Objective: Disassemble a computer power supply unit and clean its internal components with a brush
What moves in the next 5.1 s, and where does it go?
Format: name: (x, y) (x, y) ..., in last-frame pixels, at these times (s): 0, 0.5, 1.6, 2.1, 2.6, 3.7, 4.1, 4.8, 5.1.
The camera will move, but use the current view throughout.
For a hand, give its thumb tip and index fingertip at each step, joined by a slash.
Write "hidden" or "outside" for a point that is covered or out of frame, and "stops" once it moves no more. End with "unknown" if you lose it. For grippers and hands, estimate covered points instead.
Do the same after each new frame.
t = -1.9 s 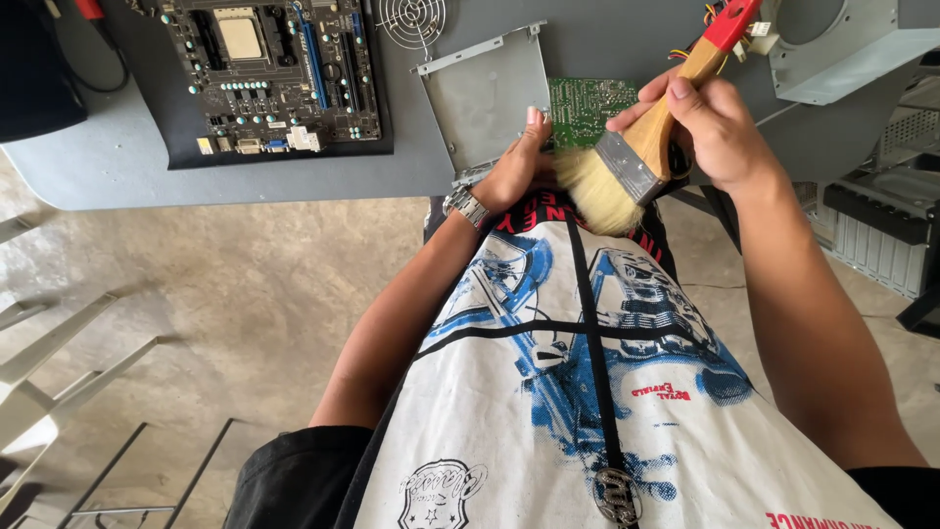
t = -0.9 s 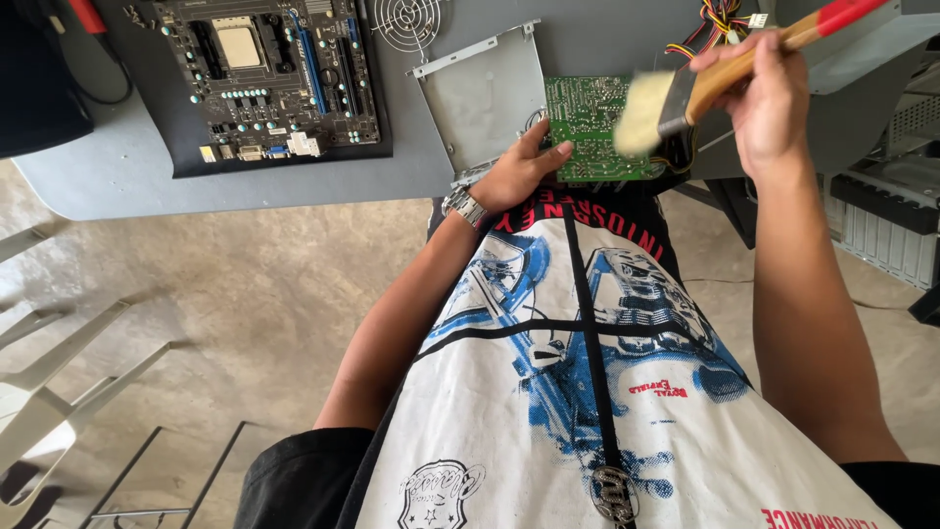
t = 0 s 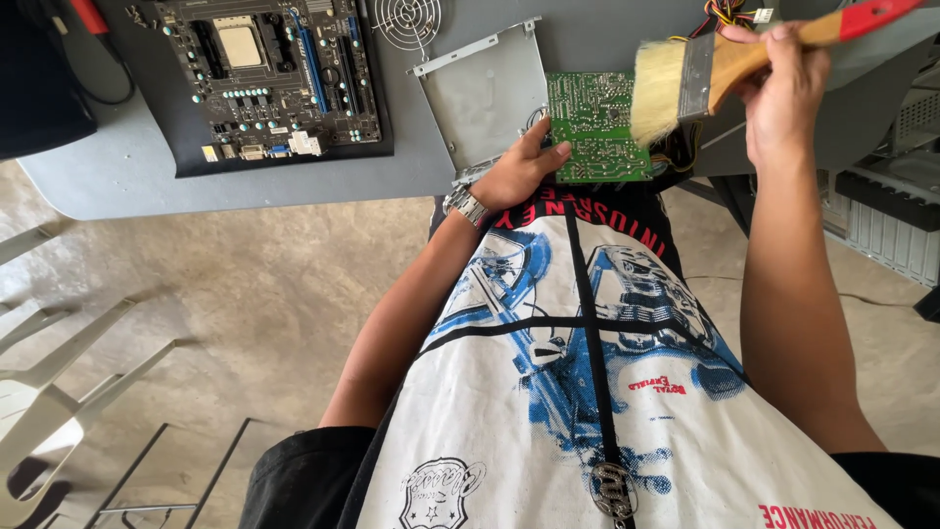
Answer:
wooden paintbrush with red handle tip: (734, 65) (684, 60) (673, 138) (635, 21) (755, 94) (784, 200) (738, 170) (750, 126) (778, 70)
power supply circuit board with wires: (596, 126) (582, 123) (586, 121) (593, 129) (592, 123) (621, 96) (605, 79) (545, 102) (555, 100)
grey metal power supply base tray: (482, 93) (482, 93) (482, 93) (482, 93) (482, 93) (482, 93) (509, 119) (549, 190) (549, 190)
black cooling fan: (673, 153) (673, 153) (673, 153) (673, 153) (673, 153) (673, 153) (693, 178) (821, 239) (821, 239)
left hand: (567, 145)/(547, 116) (559, 138)/(549, 114) (510, 96)/(576, 114) (570, 163)/(565, 148) (564, 151)/(568, 134) (671, 108)/(642, 76) (615, 25)/(578, 80) (487, 89)/(483, 70) (491, 65)/(529, 63)
right hand: (775, 30)/(774, 41) outside (683, 144)/(669, 148) outside (733, 16)/(758, 78) (751, 169)/(748, 179) (663, 176)/(691, 114) (738, 84)/(726, 82) (812, 52)/(786, 35)

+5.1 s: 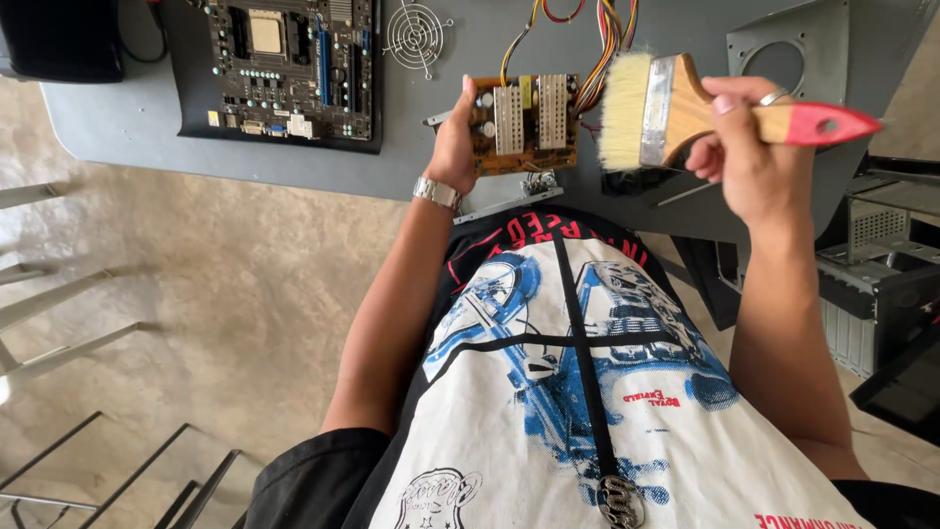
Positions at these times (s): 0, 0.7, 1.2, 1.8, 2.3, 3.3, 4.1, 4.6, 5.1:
wooden paintbrush with red handle tip: (698, 115) (600, 151) (574, 143) (577, 153) (576, 136) (543, 158) (554, 128) (550, 135) (559, 147)
power supply circuit board with wires: (523, 123) (515, 94) (518, 98) (520, 99) (520, 104) (526, 104) (522, 105) (520, 107) (529, 115)
left hand: (468, 77)/(507, 91) (467, 49)/(489, 55) (509, 116)/(484, 78) (525, 105)/(481, 78) (484, 64)/(485, 63) (500, 71)/(473, 56) (494, 67)/(493, 68) (483, 65)/(494, 98) (493, 70)/(509, 93)
right hand: (722, 100)/(706, 88) (612, 134)/(594, 130) (590, 135)/(575, 122) (596, 135)/(579, 136) (594, 129)/(582, 140) (534, 172)/(539, 164) (546, 109)/(553, 121) (549, 105)/(557, 130) (550, 129)/(566, 160)

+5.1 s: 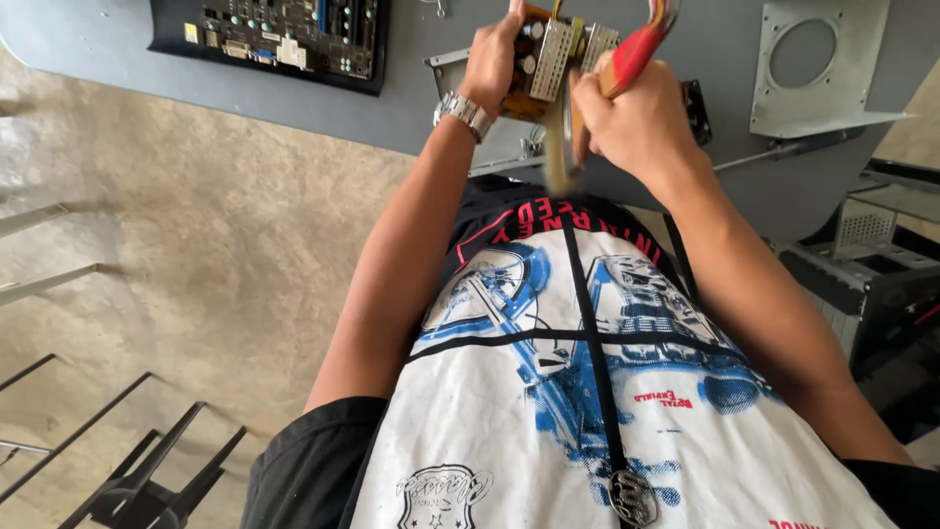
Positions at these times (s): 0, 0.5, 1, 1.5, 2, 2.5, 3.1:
wooden paintbrush with red handle tip: (590, 100) (581, 92) (675, 118) (656, 142) (765, 129) (741, 126) (687, 167)
left hand: (520, 8)/(533, 38) (514, 5)/(509, 41) (568, 101)/(533, 29) (571, 73)/(520, 35) (510, 8)/(514, 11) (511, 0)/(510, 5) (505, 5)/(505, 8)
right hand: (583, 78)/(597, 116) (570, 97)/(574, 102) (692, 92)/(689, 112) (658, 103)/(667, 133) (787, 102)/(774, 118) (737, 123)/(748, 112) (703, 158)/(680, 137)

